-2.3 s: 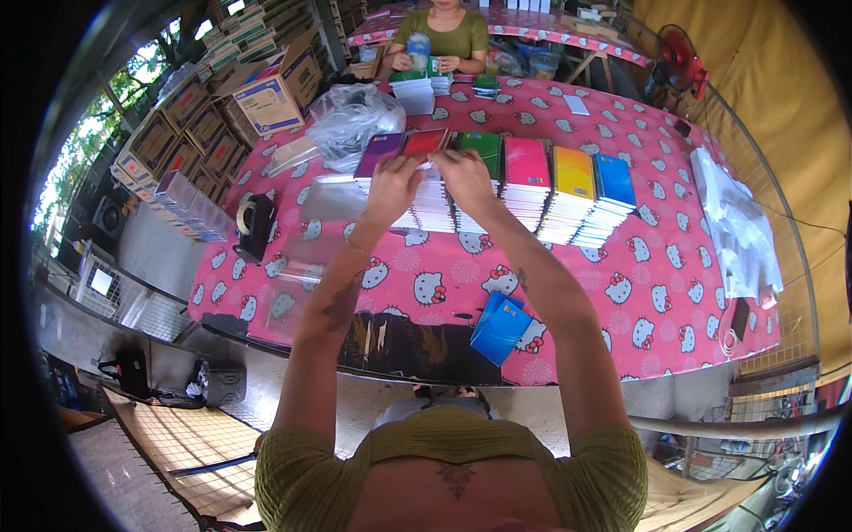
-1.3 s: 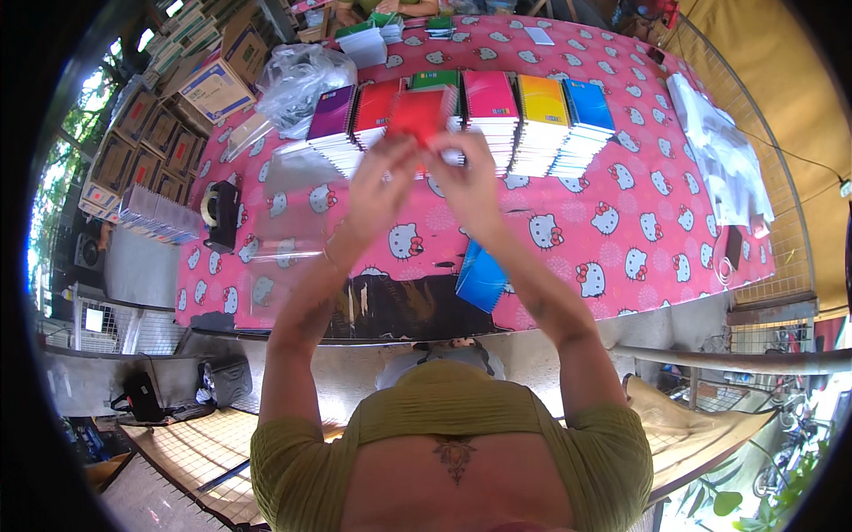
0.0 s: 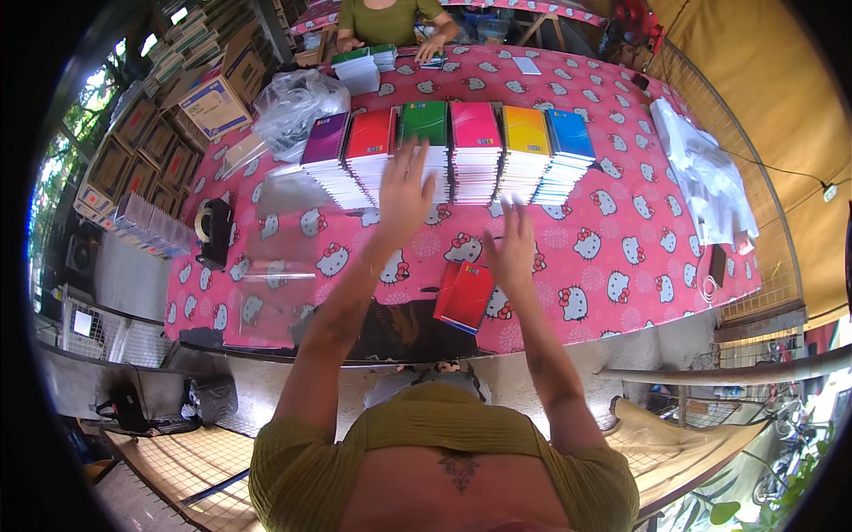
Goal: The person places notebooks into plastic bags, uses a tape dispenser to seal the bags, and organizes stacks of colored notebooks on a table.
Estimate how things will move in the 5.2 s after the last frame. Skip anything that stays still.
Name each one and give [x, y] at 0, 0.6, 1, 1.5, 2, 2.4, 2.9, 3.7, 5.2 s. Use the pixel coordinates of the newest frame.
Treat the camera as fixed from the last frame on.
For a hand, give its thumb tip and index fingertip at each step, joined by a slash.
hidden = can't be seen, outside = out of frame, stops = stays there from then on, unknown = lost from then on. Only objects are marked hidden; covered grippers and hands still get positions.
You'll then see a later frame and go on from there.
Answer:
green spiral notebook: [425, 122] [412, 93] [422, 145] [441, 297] [441, 297] hidden hidden hidden hidden
pink spiral notebook: [474, 124] [507, 185] [467, 298] [474, 311] [474, 311] [474, 311] hidden hidden hidden
yellow spiral notebook: [524, 129] [524, 129] [524, 129] [534, 126] [467, 290] [473, 276] [473, 276] hidden hidden
green spiral notebook: hidden hidden [433, 123] [430, 117] [426, 208] [439, 292] [465, 296] [465, 296] hidden
purple spiral notebook: [325, 138] [325, 138] [325, 138] [325, 138] [325, 138] [325, 138] [325, 138] [447, 305] [410, 338]
left hand: [433, 171]/[425, 143] [407, 132]/[416, 120] [423, 137]/[421, 133] [460, 142]/[456, 118] [409, 253]/[416, 233] [443, 294]/[433, 276] [391, 202]/[373, 176] [462, 289]/[483, 285] [395, 334]/[395, 303]
right hand: [485, 233]/[507, 202] [527, 196]/[529, 187] [493, 290]/[484, 285] [518, 165]/[522, 136] [489, 280]/[483, 270] [482, 287]/[492, 266] [495, 287]/[507, 273] [499, 279]/[493, 275] [406, 332]/[433, 323]

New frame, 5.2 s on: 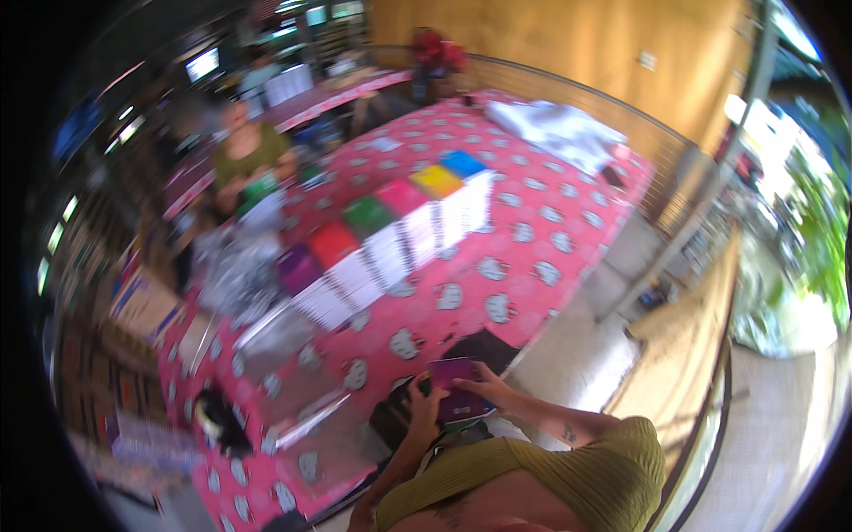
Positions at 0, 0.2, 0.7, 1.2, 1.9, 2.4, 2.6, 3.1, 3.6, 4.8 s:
purple spiral notebook: [458, 388] [465, 382] [482, 354] hidden hidden hidden hidden hidden hidden hidden
bundle of assorted notebooks: [459, 392] [463, 387] [479, 362] [429, 346] [441, 341] [438, 343] [440, 346] [444, 346] [449, 330] [450, 344]
left hand: [446, 391]/[423, 375] [449, 388]/[432, 364] [465, 387]/[472, 366] [432, 361]/[398, 334] [448, 346]/[416, 303] [441, 362]/[415, 333] [447, 363]/[423, 338] [454, 332]/[443, 312] [418, 312]/[400, 297] [465, 350]/[426, 307]
right hand: [455, 381]/[464, 365] [463, 378]/[471, 360] [469, 350]/[457, 354] [438, 366]/[440, 324] [443, 361]/[442, 326] [438, 363]/[440, 323] [444, 368]/[441, 329] [446, 367]/[455, 310] [479, 328]/[466, 319] [448, 365]/[447, 328]

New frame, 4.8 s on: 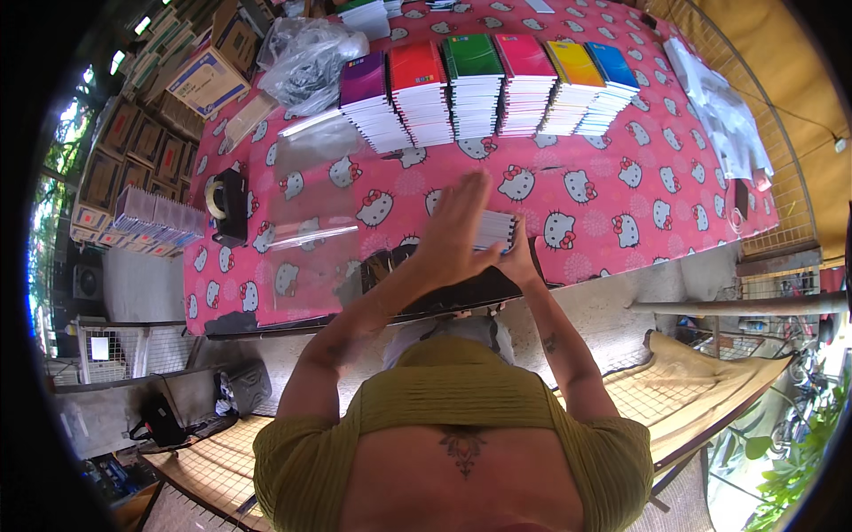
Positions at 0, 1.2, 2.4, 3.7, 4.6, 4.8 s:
blue spiral notebook: hidden [316, 240] [295, 237] stops
bundle of assorted notebooks: [491, 233] [309, 240] [286, 240] stops
clear plastic wrapping sheet: [310, 238] [310, 238] [307, 255] [316, 230] [317, 238] [304, 240]
left hand: [498, 252]/[487, 183] [300, 229]/[295, 236] [277, 250]/[275, 240] [317, 191]/[312, 187] [308, 244]/[314, 236] [312, 250]/[315, 236]
right hand: [475, 253]/[499, 216] [334, 229]/[356, 219] [336, 251]/[332, 241] [308, 277]/[299, 255] [317, 262]/[312, 234] [318, 255]/[305, 230]

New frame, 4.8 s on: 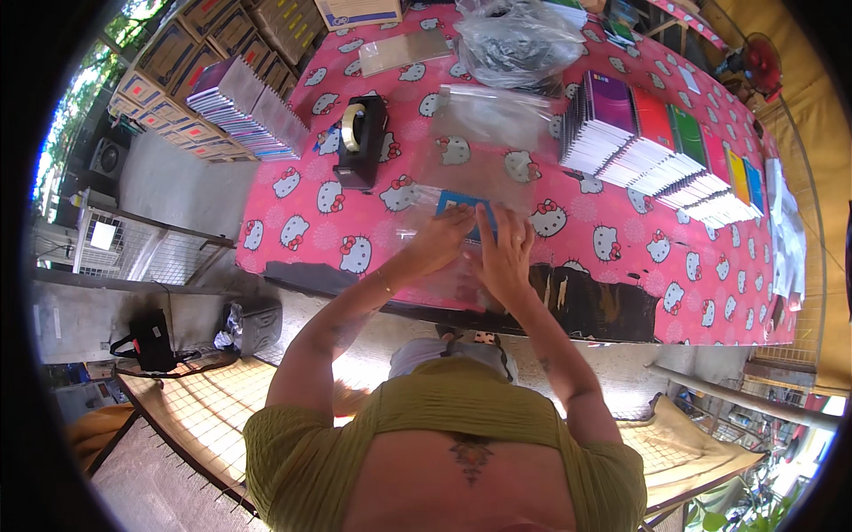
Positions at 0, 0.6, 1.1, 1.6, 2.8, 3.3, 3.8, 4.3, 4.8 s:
clear plastic wrapping sheet: [463, 218] [468, 218] [466, 218] [469, 221] [469, 195] [467, 196] [463, 205] [474, 206] [470, 215]
left hand: [466, 232]/[475, 218] [351, 155]/[352, 154] [404, 199]/[402, 203] [466, 234]/[445, 225] [464, 224]/[447, 175] [348, 159]/[346, 154] [400, 192]/[406, 182] [444, 186]/[453, 182] [490, 184]/[488, 137]
right hand: [480, 242]/[486, 213] [491, 246]/[488, 233] [484, 248]/[484, 233] [478, 247]/[480, 226] [475, 211]/[487, 178] [450, 222]/[453, 198] [445, 218]/[451, 194] [500, 208]/[526, 172] [473, 237]/[473, 210]

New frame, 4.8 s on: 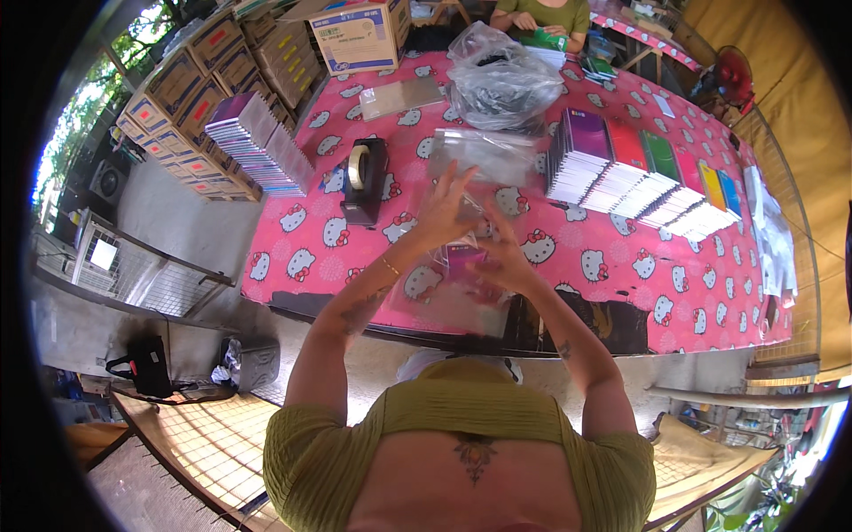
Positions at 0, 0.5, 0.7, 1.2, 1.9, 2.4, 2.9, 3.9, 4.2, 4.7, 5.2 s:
left hand: [481, 216]/[477, 173] [463, 245]/[464, 222] [457, 240]/[457, 226] [429, 203]/[415, 184] [348, 199]/[345, 201] [457, 215]/[454, 227] [478, 250]/[463, 210] [344, 196]/[343, 197] [329, 209]/[328, 213] [448, 243]/[456, 237] [478, 244]/[496, 227]
right hand: [469, 265]/[467, 239] [474, 248]/[469, 222] [473, 243]/[470, 228] [476, 225]/[488, 207] [478, 230]/[489, 213] [468, 227]/[479, 210] [461, 274]/[444, 274] [460, 249]/[460, 230] [454, 268]/[458, 248] [467, 264]/[482, 233] [476, 285]/[473, 260]

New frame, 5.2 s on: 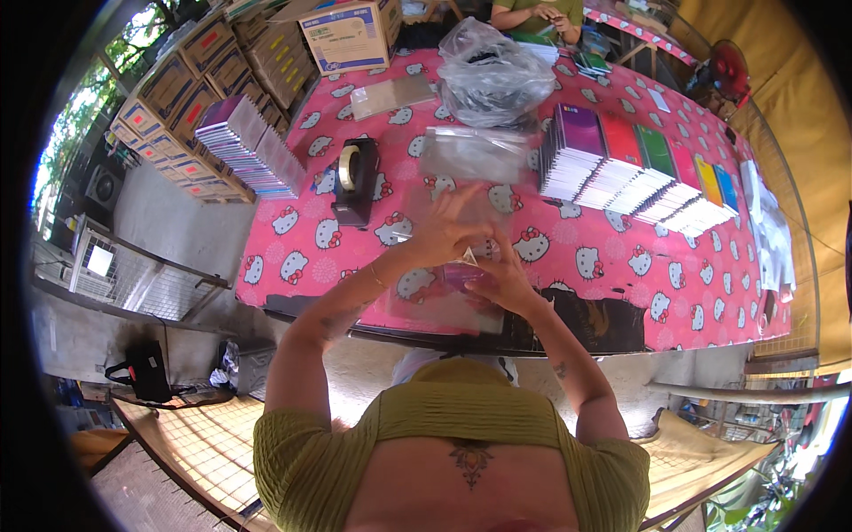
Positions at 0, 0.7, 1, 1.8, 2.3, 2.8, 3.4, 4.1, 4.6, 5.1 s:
bundle of assorted notebooks: [469, 262] [467, 264] [468, 260] [467, 253] [464, 255] [476, 256] [438, 248] [248, 203] [270, 206] [383, 196]
clear plastic wrapping sheet: [469, 257] [467, 257] [468, 254] [466, 248] [463, 249] [476, 252] [438, 248] [248, 203] [270, 206] [383, 196]
left hand: [472, 243]/[490, 226] [456, 270]/[466, 245] [469, 252]/[464, 242] [346, 194]/[347, 195] [337, 219]/[337, 218] [477, 233]/[466, 217] [450, 275]/[430, 238] [231, 211]/[239, 213] [258, 213]/[260, 213] [693, 235]/[705, 213]
right hand: [471, 284]/[467, 259] [478, 271]/[476, 248] [475, 260]/[478, 240] [479, 244]/[486, 227] [480, 246]/[487, 229] [480, 249]/[491, 229] [464, 269]/[477, 231] [554, 292]/[560, 282] [565, 286]/[577, 269] [721, 223]/[736, 206]

